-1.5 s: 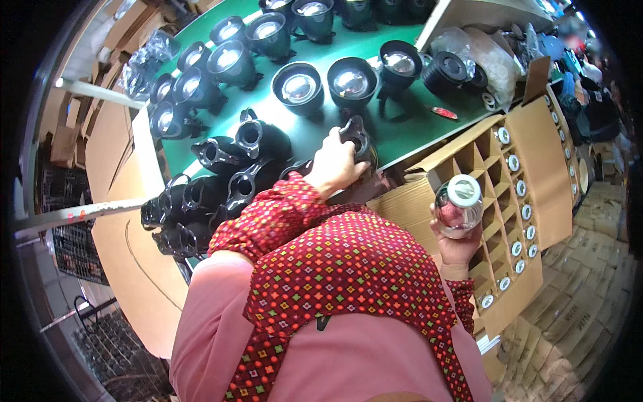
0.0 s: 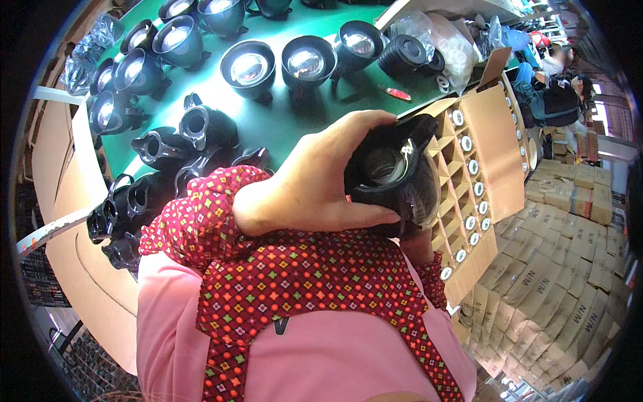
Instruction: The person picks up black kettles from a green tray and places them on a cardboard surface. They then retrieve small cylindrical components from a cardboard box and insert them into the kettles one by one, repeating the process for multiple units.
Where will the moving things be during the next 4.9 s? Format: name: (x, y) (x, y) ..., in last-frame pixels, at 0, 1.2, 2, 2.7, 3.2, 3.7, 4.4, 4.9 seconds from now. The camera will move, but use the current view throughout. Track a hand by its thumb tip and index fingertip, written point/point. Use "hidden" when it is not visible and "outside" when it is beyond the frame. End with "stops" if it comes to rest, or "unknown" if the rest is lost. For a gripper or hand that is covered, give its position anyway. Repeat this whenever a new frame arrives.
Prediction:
black plastic kettle: (394, 171) (401, 169) (400, 151) (376, 94) (359, 88) stops
black plastic kettle: (250, 161) (250, 161) (250, 161) (250, 161) (276, 161) (271, 149) (271, 149) (276, 140)
silvered glass liner: (388, 169) (391, 165) (381, 117) (375, 94) (360, 88) stops
silvered glass liner: (457, 118) (457, 118) (457, 118) (457, 118) (480, 123) (466, 123) (416, 180) (393, 171)
left hand: (388, 216)/(394, 116) (396, 213)/(392, 112) (352, 151)/(349, 104) (270, 197)/(264, 152) (257, 175)/(246, 141) (274, 154)/(254, 115) (401, 230)/(430, 148) (290, 160)/(265, 114)
right hand: (390, 179)/(411, 139) (382, 174)/(401, 133) (433, 188)/(454, 168) (357, 122)/(361, 115) (454, 106)/(465, 106) (463, 122)/(469, 126) (435, 199)/(441, 141) (428, 182)/(389, 159)

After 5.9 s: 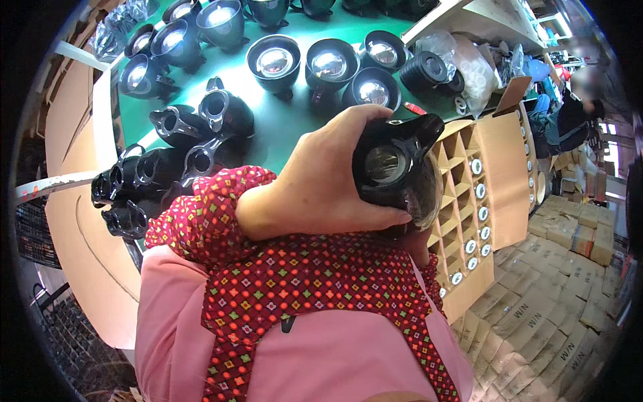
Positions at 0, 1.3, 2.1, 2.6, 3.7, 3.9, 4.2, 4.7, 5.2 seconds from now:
black plastic kettle: (398, 169) (388, 156) (330, 120) (287, 105) (284, 85) stops
black plastic kettle: (224, 111) (224, 111) (224, 111) (224, 111) (224, 111) (224, 111) (224, 111) (215, 94) (195, 72)
silvered glass liner: (388, 166) (378, 152) (328, 119) (287, 103) (283, 85) stops
silvered glass liner: (476, 167) (476, 167) (476, 167) (476, 167) (499, 169) (421, 176) (357, 152) (385, 156) (376, 157)
left hand: (396, 212)/(391, 115) (373, 197)/(371, 91) (295, 128)/(307, 133) (268, 133)/(269, 116) (256, 103)/(231, 85) (352, 193)/(358, 91) (354, 208)/(355, 103) (255, 108)/(227, 82) (182, 84)/(166, 79)
right hand: (399, 183)/(403, 148) (388, 174)/(398, 136) (325, 154)/(324, 151) (346, 143)/(356, 127) (513, 187)/(517, 187) (452, 205)/(467, 192) (398, 181)/(413, 104) (379, 179)/(374, 136) (415, 169)/(384, 148)

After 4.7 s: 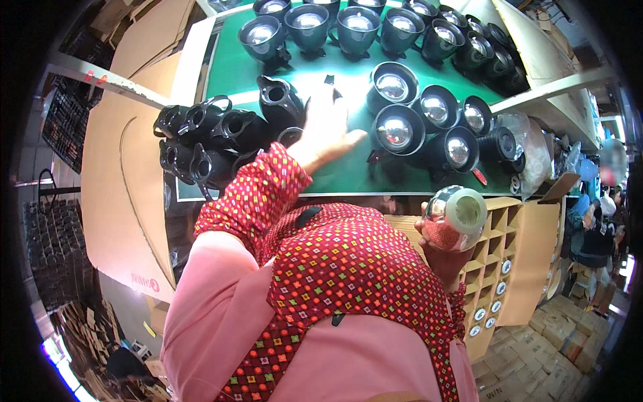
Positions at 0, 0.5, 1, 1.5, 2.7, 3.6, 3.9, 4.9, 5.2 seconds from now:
black plastic kettle: (328, 103) (342, 78) (454, 209) (469, 216) (467, 207) (379, 85) (373, 92) (355, 80) (355, 80)
silvered glass liner: (452, 218) (442, 215) (444, 211) (448, 205) (445, 199) (378, 83) (373, 91) (355, 77) (355, 77)
silvered glass liner: (505, 266) (505, 266) (505, 266) (505, 266) (505, 266) (505, 266) (505, 266) (506, 266) (523, 256)
left hand: (362, 134)/(346, 99) (325, 86)/(306, 71) (435, 243)/(442, 202) (443, 240)/(469, 165) (427, 248)/(473, 153) (338, 90)/(340, 89) (336, 107)/(341, 104) (339, 96)/(335, 60) (446, 207)/(479, 162)
right hand: (446, 236)/(446, 199) (466, 235)/(446, 210) (442, 232)/(440, 212) (445, 213)/(445, 186) (437, 199)/(441, 172) (365, 122)/(366, 115) (354, 122)/(352, 118) (507, 266)/(506, 271) (530, 276)/(534, 276)

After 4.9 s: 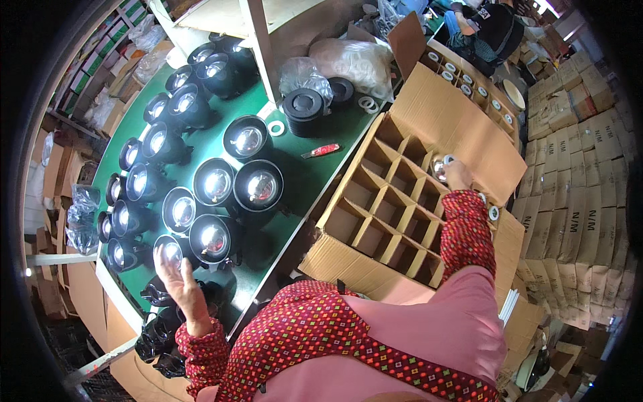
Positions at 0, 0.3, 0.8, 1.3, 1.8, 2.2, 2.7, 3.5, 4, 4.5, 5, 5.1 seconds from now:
black plastic kettle: (208, 299) (208, 299) (208, 299) (201, 293) (185, 290) (275, 252) (268, 249) (246, 247) (171, 234) (94, 280) (105, 251) (110, 245)
silvered glass liner: (444, 167) (412, 172) (279, 246) (297, 234) (306, 234) (294, 235) (278, 237) (263, 235) (165, 263) (93, 282) (101, 250) (107, 243)
left hand: (184, 260)/(161, 245) (286, 250)/(262, 203) (288, 283)/(238, 229) (219, 296)/(197, 291) (191, 320)/(173, 314) (264, 302)/(226, 273) (264, 292)/(199, 238) (244, 291)/(174, 239) (141, 275)/(147, 249) (107, 300)/(98, 284) (115, 258)/(113, 258) (124, 252)/(118, 255)
right hand: (444, 167)/(449, 169) (437, 174)/(442, 168) (306, 235)/(289, 200) (310, 223)/(285, 233) (323, 216)/(299, 225) (330, 237)/(306, 240) (302, 239)/(282, 228) (266, 242)/(256, 214) (213, 264)/(207, 247) (126, 290)/(111, 292) (228, 234)/(218, 228) (276, 223)/(269, 217)

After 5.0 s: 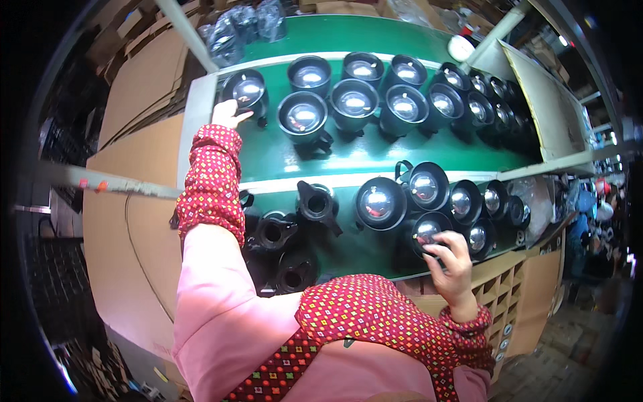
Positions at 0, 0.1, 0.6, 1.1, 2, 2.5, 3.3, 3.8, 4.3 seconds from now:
black plastic kettle: (246, 94) (257, 93) (252, 126) (321, 148) stops
black plastic kettle: (318, 206) (318, 206) (318, 206) (318, 206) (318, 206) (318, 206) (365, 214) (493, 303) (507, 305)
silvered glass liner: (246, 91) (257, 89) (260, 124) (357, 154) stops
silvered glass liner: (512, 318) (512, 318) (512, 318) (516, 309) (500, 294) (484, 269) (460, 262) (461, 259) (462, 255)
left hand: (250, 109)/(248, 106) (261, 111)/(252, 107) (221, 118)/(227, 127) (262, 141)/(252, 136) (526, 326)/(552, 290) (491, 333)/(513, 289) (377, 247)/(374, 226) (501, 347)/(529, 311) (506, 336)/(528, 302)
right hand: (428, 259)/(430, 252) (450, 278)/(452, 272) (499, 319)/(498, 319) (525, 307)/(527, 310) (543, 321)/(550, 316) (495, 309)/(494, 277) (506, 292)/(477, 279) (500, 292)/(480, 283) (503, 291)/(484, 280)

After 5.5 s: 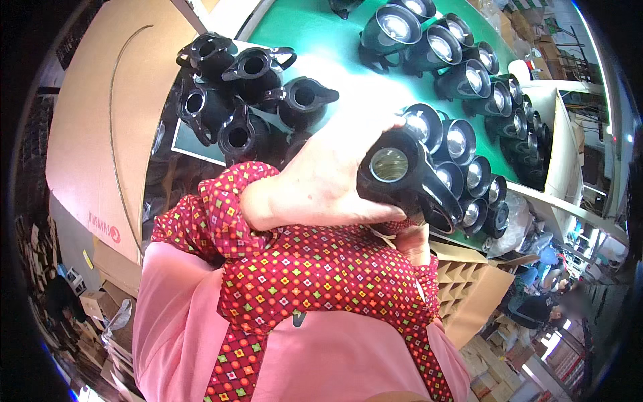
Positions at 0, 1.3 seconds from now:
black plastic kettle: (400, 176) (351, 35)
silvered glass liner: (389, 165) (352, 30)
left hand: (384, 203)/(400, 116) (175, 230)/(173, 224)
right hand: (406, 196)/(387, 181) (346, 54)/(348, 47)

